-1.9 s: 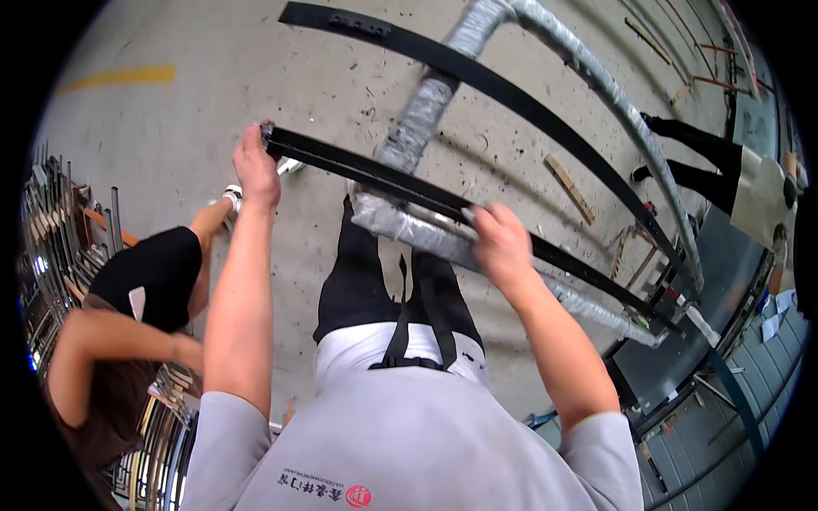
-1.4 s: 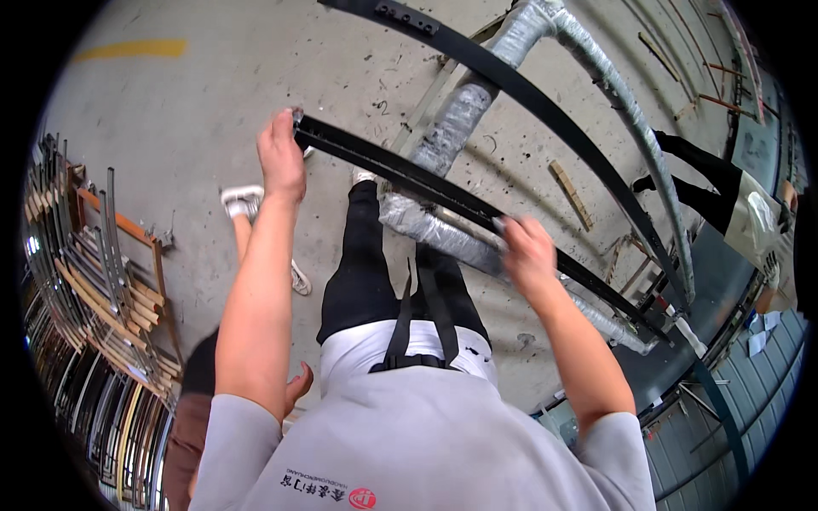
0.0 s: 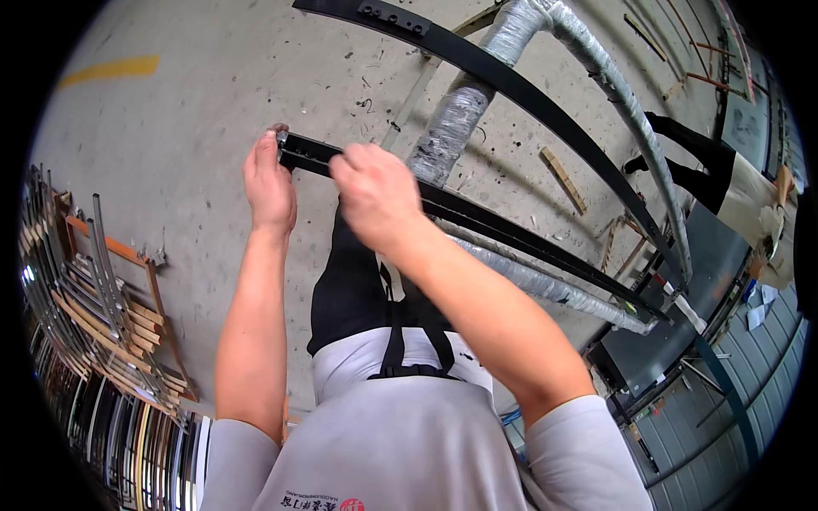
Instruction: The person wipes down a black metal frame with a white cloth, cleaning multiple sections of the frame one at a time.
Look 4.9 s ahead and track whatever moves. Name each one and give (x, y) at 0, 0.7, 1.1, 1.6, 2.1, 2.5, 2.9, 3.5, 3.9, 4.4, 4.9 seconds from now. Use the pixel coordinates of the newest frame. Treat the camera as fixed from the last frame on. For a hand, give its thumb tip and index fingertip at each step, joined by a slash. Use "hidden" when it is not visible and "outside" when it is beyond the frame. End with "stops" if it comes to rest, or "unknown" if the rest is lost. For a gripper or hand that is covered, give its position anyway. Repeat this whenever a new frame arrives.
long black metal frame bar with end bracket: (473, 217) (359, 170) (349, 167) (434, 201) (429, 196) (447, 206) (448, 207) (438, 201) (437, 201) (456, 208) (447, 203)
small white cloth: hidden (374, 177) (364, 173) (334, 161) (429, 198) (492, 225) (501, 228) (521, 236) (466, 218) (366, 189) (358, 181)
left hand: (264, 134)/(285, 125) (283, 139)/(299, 125) (286, 138)/(304, 125) (284, 136)/(304, 123) (282, 137)/(302, 123) (270, 142)/(293, 126) (259, 137)/(282, 122) (259, 141)/(281, 125) (261, 139)/(287, 126) (265, 140)/(289, 125) (271, 141)/(291, 126)
right hand: (366, 184)/(356, 171) (376, 189)/(362, 173) (374, 190)/(360, 174) (353, 180)/(339, 165) (340, 174)/(331, 162) (491, 237)/(484, 217) (501, 240)/(497, 222) (522, 250)/(516, 231) (306, 188)/(304, 179) (382, 198)/(374, 176) (365, 193)/(362, 171)

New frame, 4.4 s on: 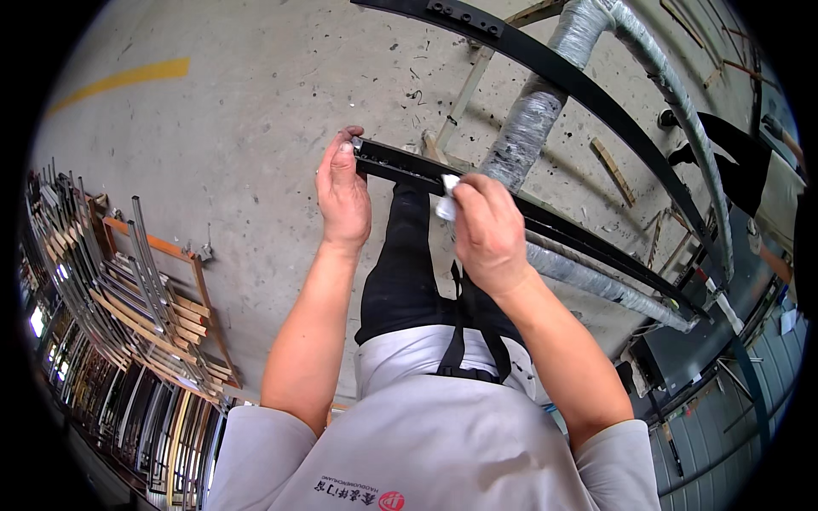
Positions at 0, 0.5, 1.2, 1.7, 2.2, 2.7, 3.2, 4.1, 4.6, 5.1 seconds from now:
long black metal frame bar with end bracket: (534, 220) (526, 214) (509, 210) (486, 198) (503, 205) (497, 203) (538, 224) (532, 219) (603, 251) (586, 244)
small white cloth: (447, 198) (438, 189) (476, 199) (501, 207) (531, 218) (521, 213) (454, 191) (622, 264) (564, 231) (599, 252)
left hand: (339, 145)/(360, 128) (345, 146)/(362, 129) (347, 148)/(366, 129) (347, 147)/(363, 131) (333, 148)/(355, 130) (328, 144)/(351, 127) (311, 147)/(336, 129) (301, 141)/(306, 131) (544, 238)/(564, 215) (555, 217)/(566, 203)
right hand: (462, 206)/(457, 186) (444, 201)/(442, 179) (421, 180)/(416, 175) (512, 219)/(502, 203) (536, 232)/(529, 213) (531, 235)/(526, 215) (471, 219)/(467, 202) (619, 275)/(620, 259) (565, 243)/(572, 237) (604, 264)/(608, 255)

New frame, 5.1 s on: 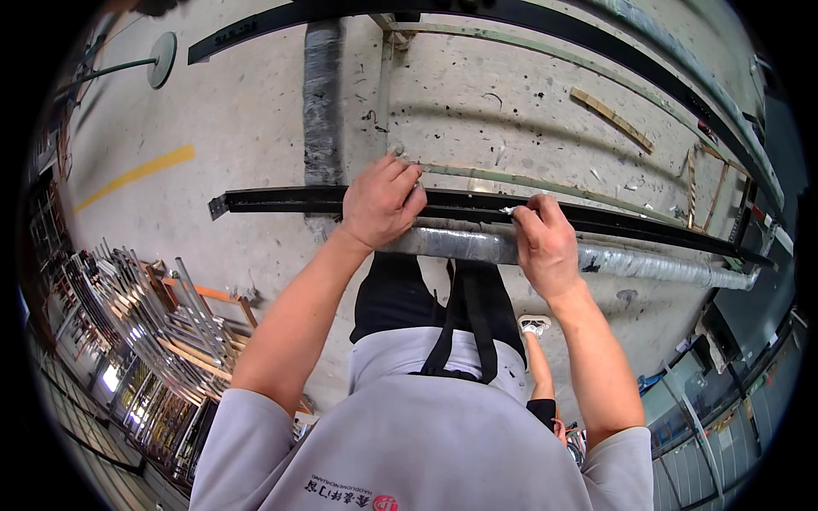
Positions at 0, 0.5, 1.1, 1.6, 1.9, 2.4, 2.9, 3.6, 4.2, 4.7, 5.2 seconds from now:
long black metal frame bar with end bracket: (479, 207) (452, 203) (479, 205) (529, 209) (512, 208) (495, 209) (484, 209) (498, 209) (476, 205) (506, 212) (530, 213)
small white cloth: (509, 212) (456, 207) (529, 209) (447, 213) (598, 223) (570, 223) (572, 222) (522, 217) (489, 215) (574, 224) (655, 235)
left hand: (419, 191)/(421, 170) (392, 178)/(401, 159) (386, 168)/(391, 153) (390, 168)/(394, 158) (395, 165)/(397, 158) (404, 161)/(396, 171) (404, 164)/(396, 173) (406, 163)/(399, 166) (403, 164)/(397, 167) (403, 166)/(394, 170) (397, 166)/(390, 173)
right hand: (527, 225)/(521, 213) (485, 225)/(477, 213) (548, 229)/(543, 218) (476, 223)/(470, 212) (612, 232)/(607, 219) (583, 228)/(576, 216) (580, 229)/(573, 219) (543, 229)/(531, 214) (521, 224)/(511, 214) (584, 233)/(576, 216) (650, 232)/(653, 234)

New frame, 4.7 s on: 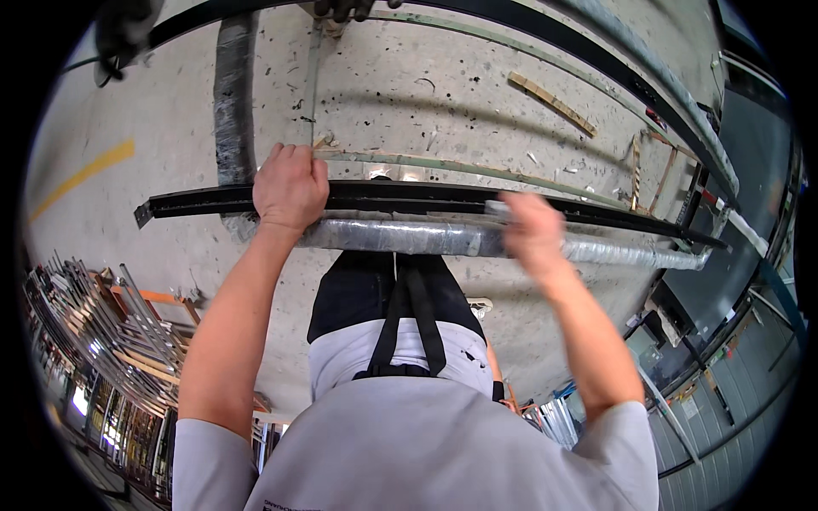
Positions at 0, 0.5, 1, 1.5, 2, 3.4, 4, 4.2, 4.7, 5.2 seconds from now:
long black metal frame bar with end bracket: (422, 198) (448, 198) (438, 198) (419, 197) (474, 198) (428, 185) (488, 186) (453, 179) (454, 178) (432, 173)
small white cloth: (496, 208) (591, 217) (543, 209) (472, 202) (370, 193) hidden hidden hidden hidden hidden
left hand: (313, 158)/(305, 162) (308, 158)/(301, 165) (307, 160)/(301, 166) (307, 159)/(301, 165) (309, 151)/(304, 153) (364, 160)/(347, 152) (451, 176)/(425, 153) (397, 157)/(370, 139) (400, 167)/(379, 133) (298, 162)/(276, 134)
right hand: (508, 217)/(498, 199) (585, 213)/(588, 215) (542, 210)/(545, 207) (484, 206)/(488, 205) (400, 201)/(398, 197) (594, 187)/(595, 197) (593, 184)/(593, 192) (599, 185)/(597, 194) (597, 183)/(597, 193) (603, 187)/(603, 195)

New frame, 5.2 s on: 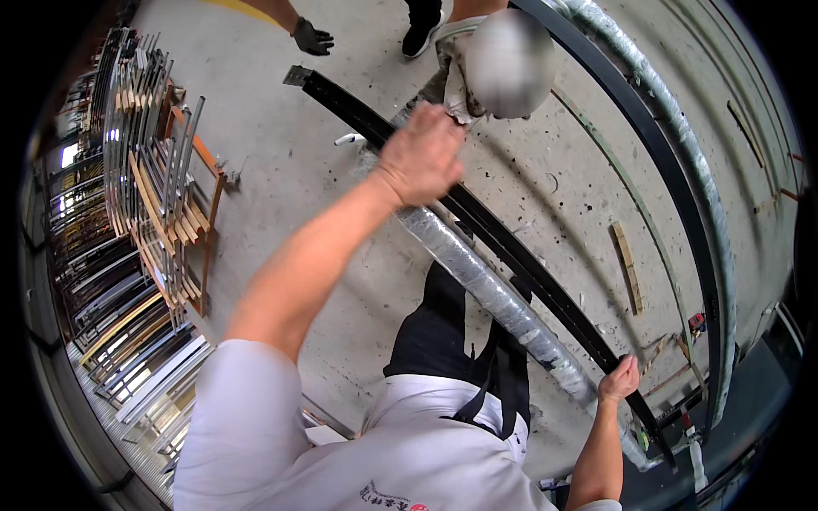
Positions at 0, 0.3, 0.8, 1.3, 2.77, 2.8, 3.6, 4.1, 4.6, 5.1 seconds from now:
long black metal frame bar with end bracket: (514, 255) (521, 258) (469, 193) (475, 201) (482, 201) (485, 207) (423, 160) (420, 159) (405, 142) (436, 193)
small white cloth: hidden hidden hidden (518, 252) (529, 250) (523, 247) (442, 162) (476, 206) (425, 157) (356, 96)
left hand: (457, 166)/(460, 130) (483, 201)/(492, 164) (529, 217)/(533, 201) (421, 146)/(411, 139) (348, 135)/(365, 144) (357, 135)/(372, 145) (373, 122)/(388, 143) (315, 79)/(343, 71) (330, 79)/(351, 72) (335, 77)/(357, 70)
right hand: (628, 357)/(623, 362) (629, 351)/(626, 352) (520, 262)/(522, 243) (524, 265)/(524, 240) (531, 256)/(535, 247) (531, 258)/(533, 248) (450, 192)/(436, 180) (478, 216)/(467, 207) (437, 175)/(418, 161) (371, 113)/(368, 113)

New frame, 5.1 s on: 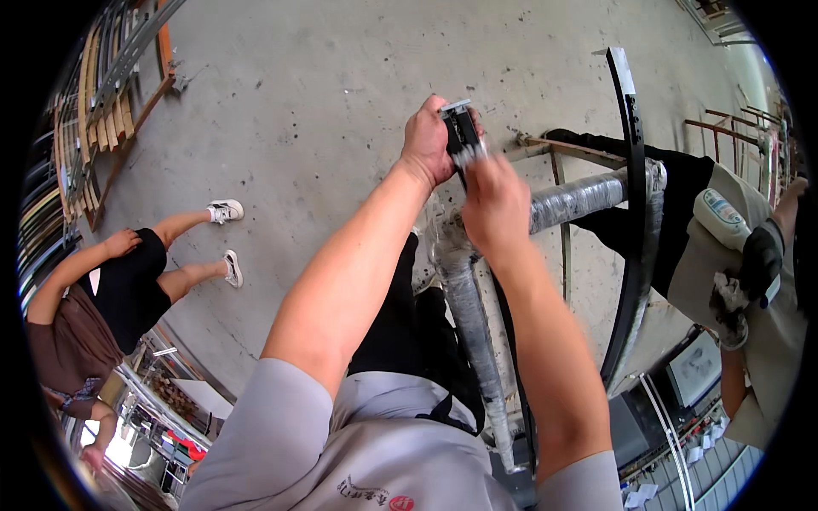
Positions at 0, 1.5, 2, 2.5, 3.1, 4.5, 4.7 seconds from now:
long black metal frame bar with end bracket: (498, 291) (493, 263) (500, 286) (491, 240) (494, 256) (458, 178) (487, 272)
small white cloth: (472, 155) hidden (473, 160) (505, 261) (513, 301) (478, 198) (522, 348)
left hand: (442, 96)/(471, 110) (451, 104)/(463, 114) (450, 99)/(477, 110) (446, 99)/(473, 112) (440, 99)/(468, 112) (423, 79)/(451, 98) (414, 79)/(441, 96)
right hand: (478, 185)/(478, 187) (460, 126)/(458, 125) (481, 184)/(475, 177) (504, 261)/(497, 255) (511, 304)/(505, 295) (483, 253)/(484, 236) (514, 358)/(511, 347)

